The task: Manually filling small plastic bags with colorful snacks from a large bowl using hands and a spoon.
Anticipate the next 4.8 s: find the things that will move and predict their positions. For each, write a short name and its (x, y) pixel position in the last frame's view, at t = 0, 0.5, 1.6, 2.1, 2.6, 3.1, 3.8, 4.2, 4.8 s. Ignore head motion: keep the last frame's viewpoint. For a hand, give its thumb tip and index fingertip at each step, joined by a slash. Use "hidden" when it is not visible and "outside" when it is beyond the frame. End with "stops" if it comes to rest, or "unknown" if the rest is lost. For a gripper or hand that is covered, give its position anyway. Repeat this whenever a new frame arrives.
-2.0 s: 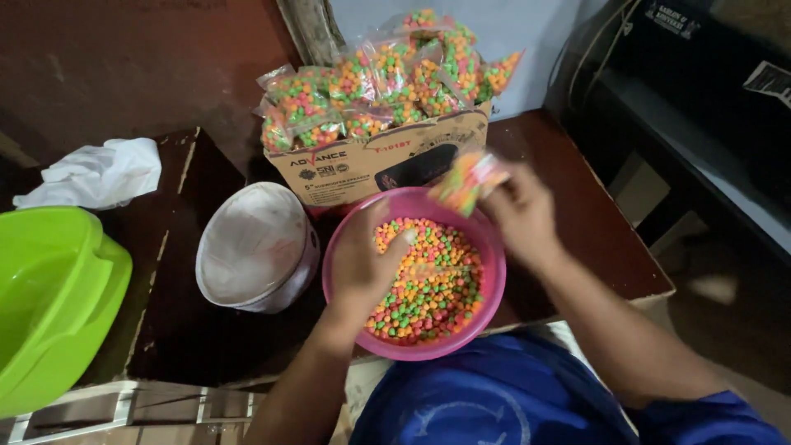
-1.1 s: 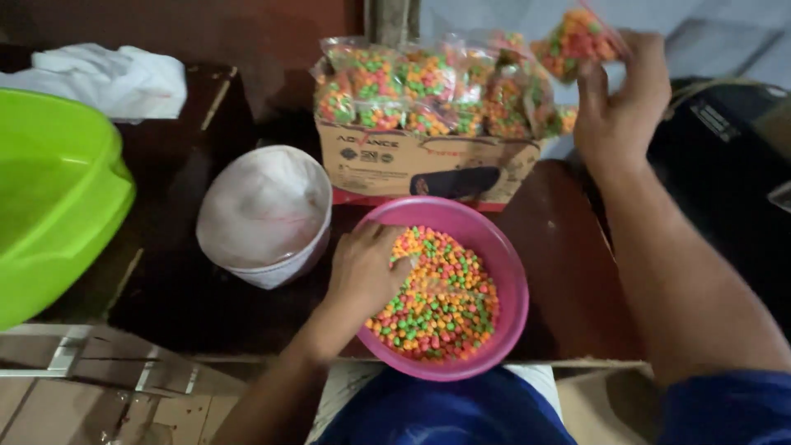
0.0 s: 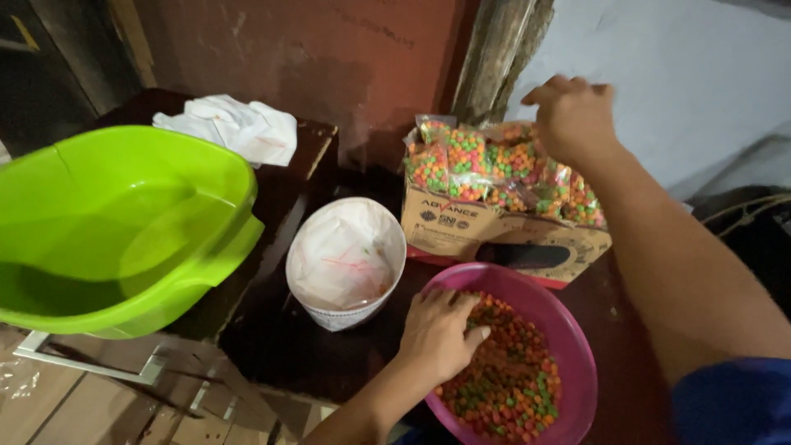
small clear plastic bag: hidden hidden hidden (370, 238) (527, 314) (526, 289) (518, 327) (526, 333) (522, 326)
translucent plastic spoon: (509, 366) (498, 349) hidden hidden hidden (531, 365) hidden hidden hidden
left hand: (487, 330)/(476, 299) (363, 252)/(350, 234) (323, 249)/(325, 243) (367, 237)/(372, 229) (517, 314)/(518, 267) (513, 286)/(503, 270) (509, 319)/(514, 318) (529, 332)/(528, 334) (519, 330)/(516, 323)
right hand: (545, 121)/(527, 104) (515, 362)/(500, 340) (503, 357)/(496, 343) (503, 357)/(498, 339) (552, 316)/(552, 311) (541, 326)/(545, 310) (533, 321)/(533, 315) stops

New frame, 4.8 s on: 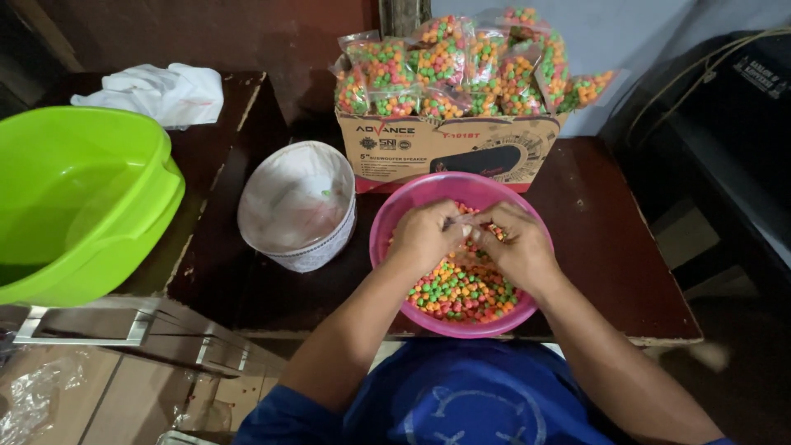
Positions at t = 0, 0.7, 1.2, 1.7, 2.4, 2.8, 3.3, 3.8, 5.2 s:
small clear plastic bag: (465, 232) (465, 232) (461, 240) (465, 250) (457, 234) (425, 199) (424, 200) (428, 201) (458, 235)
translucent plastic spoon: hidden hidden hidden hidden hidden (469, 256) (479, 243) (464, 267) (476, 227)
left hand: (464, 238)/(461, 231) (453, 239)/(465, 229) (452, 248)/(474, 222) (463, 256)/(468, 239) (455, 243)/(454, 227) (449, 213)/(428, 198) (450, 210)/(428, 191) (448, 212)/(430, 195) (459, 253)/(449, 218)
right hand: (472, 232)/(471, 222) (473, 226)/(461, 220) (458, 261)/(449, 250) (453, 278)/(461, 273) (471, 242)/(464, 224) (482, 264)/(489, 258) (495, 241)/(491, 243) (472, 268)/(460, 264) (489, 230)/(479, 233)

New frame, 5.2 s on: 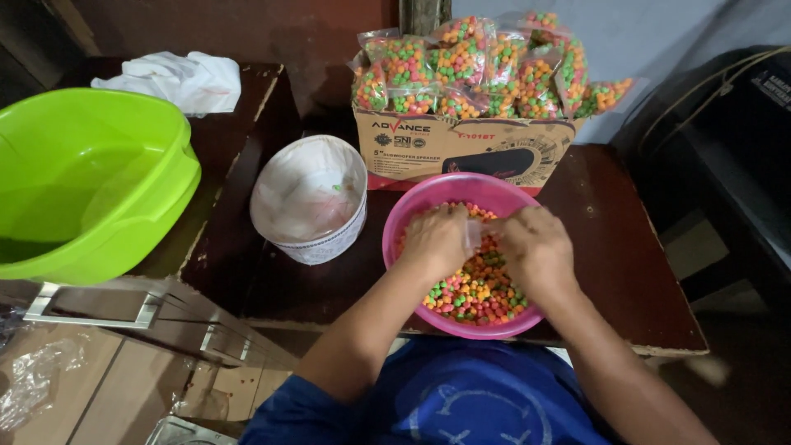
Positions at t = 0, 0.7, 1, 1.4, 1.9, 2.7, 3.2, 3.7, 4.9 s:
small clear plastic bag: (471, 235) (450, 203) (449, 203) (458, 216) (475, 240) (451, 207) (460, 220) (466, 234) (454, 221)
translucent plastic spoon: (489, 227) (471, 276) (493, 242) (506, 229) (487, 228) (479, 257) (504, 226) (482, 225) (507, 219)
left hand: (471, 253)/(462, 217) (468, 224)/(449, 203) (463, 222)/(447, 206) (459, 234)/(448, 216) (480, 252)/(472, 224) (466, 222)/(446, 204) (469, 240)/(454, 222) (474, 250)/(463, 227) (463, 230)/(451, 209)
right hand: (503, 231)/(492, 233) (481, 271)/(465, 272) (510, 237)/(491, 235) (543, 227)/(524, 224) (503, 238)/(495, 238) (496, 245)/(487, 244) (537, 224)/(521, 221) (518, 227)/(502, 227) (539, 211)/(520, 208)

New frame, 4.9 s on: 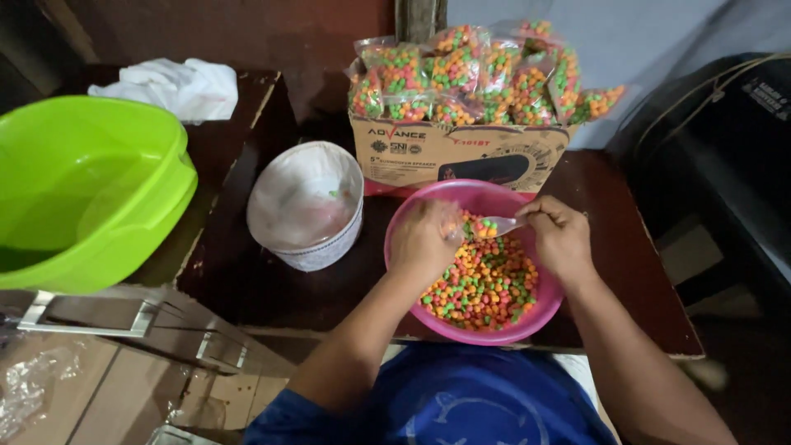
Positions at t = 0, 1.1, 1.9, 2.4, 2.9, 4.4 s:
small clear plastic bag: (451, 227) (462, 229) (460, 229) (471, 245) (446, 223) (471, 253)
translucent plastic spoon: (503, 225) (505, 215) (506, 241) (505, 232) (497, 238) (489, 239)
left hand: (460, 237)/(447, 216) (472, 249)/(456, 232) (470, 241)/(459, 227) (474, 257)/(464, 240) (458, 209)/(446, 193) (475, 261)/(465, 239)
right hand: (535, 217)/(516, 214) (525, 216)/(516, 214) (528, 226)/(513, 225) (529, 226)/(516, 225) (515, 247)/(505, 243) (497, 245)/(497, 247)

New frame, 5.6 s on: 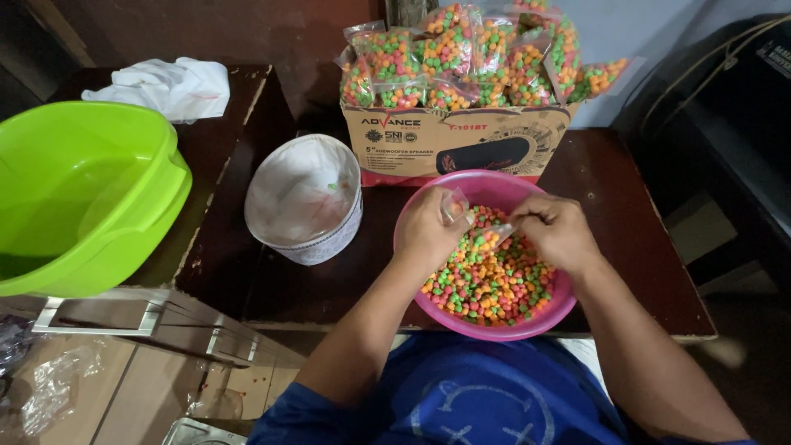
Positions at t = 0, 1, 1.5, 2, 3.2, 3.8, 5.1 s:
small clear plastic bag: (454, 210) (473, 233) (430, 197) (439, 198) (455, 216) (452, 209) (467, 232)
translucent plastic spoon: (501, 232) (485, 222) (475, 248) (494, 238) (506, 197) (490, 247) (485, 224)
left hand: (472, 223)/(454, 208) (480, 250)/(470, 224) (455, 200)/(439, 186) (464, 206)/(448, 191) (472, 228)/(456, 209) (470, 223)/(454, 206) (475, 249)/(467, 226)
right hand: (523, 220)/(509, 224) (500, 221)/(503, 232) (495, 256)/(476, 253) (511, 229)/(501, 228) (536, 200)/(528, 200) (511, 236)/(495, 240) (502, 220)/(505, 230)

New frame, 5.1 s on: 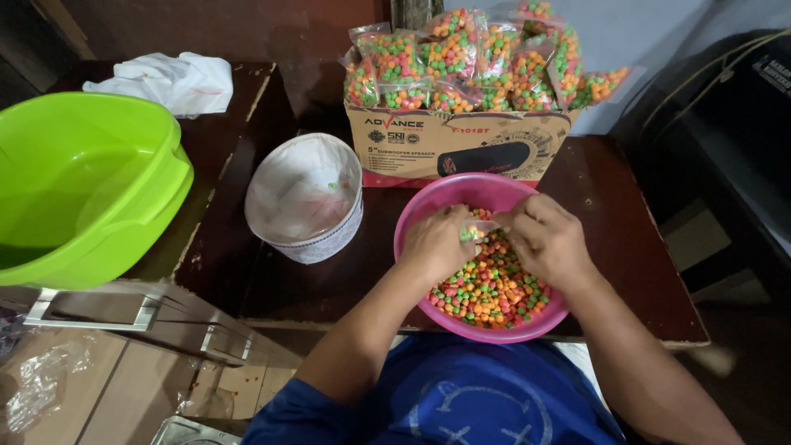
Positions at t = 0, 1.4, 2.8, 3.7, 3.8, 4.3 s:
small clear plastic bag: (468, 234) (451, 208) (472, 237) (451, 212) (450, 212) (459, 218)
translucent plastic spoon: (487, 225) (499, 234) (485, 225) (480, 263) (482, 256) (506, 223)
left hand: (476, 250)/(468, 227) (472, 232)/(456, 209) (479, 256)/(469, 227) (469, 221)/(456, 201) (471, 220)/(456, 201) (467, 232)/(463, 214)
right hand: (505, 222)/(507, 232) (518, 224)/(504, 226) (500, 232)/(500, 234) (488, 262)/(476, 260) (489, 247)/(479, 248) (538, 213)/(522, 215)

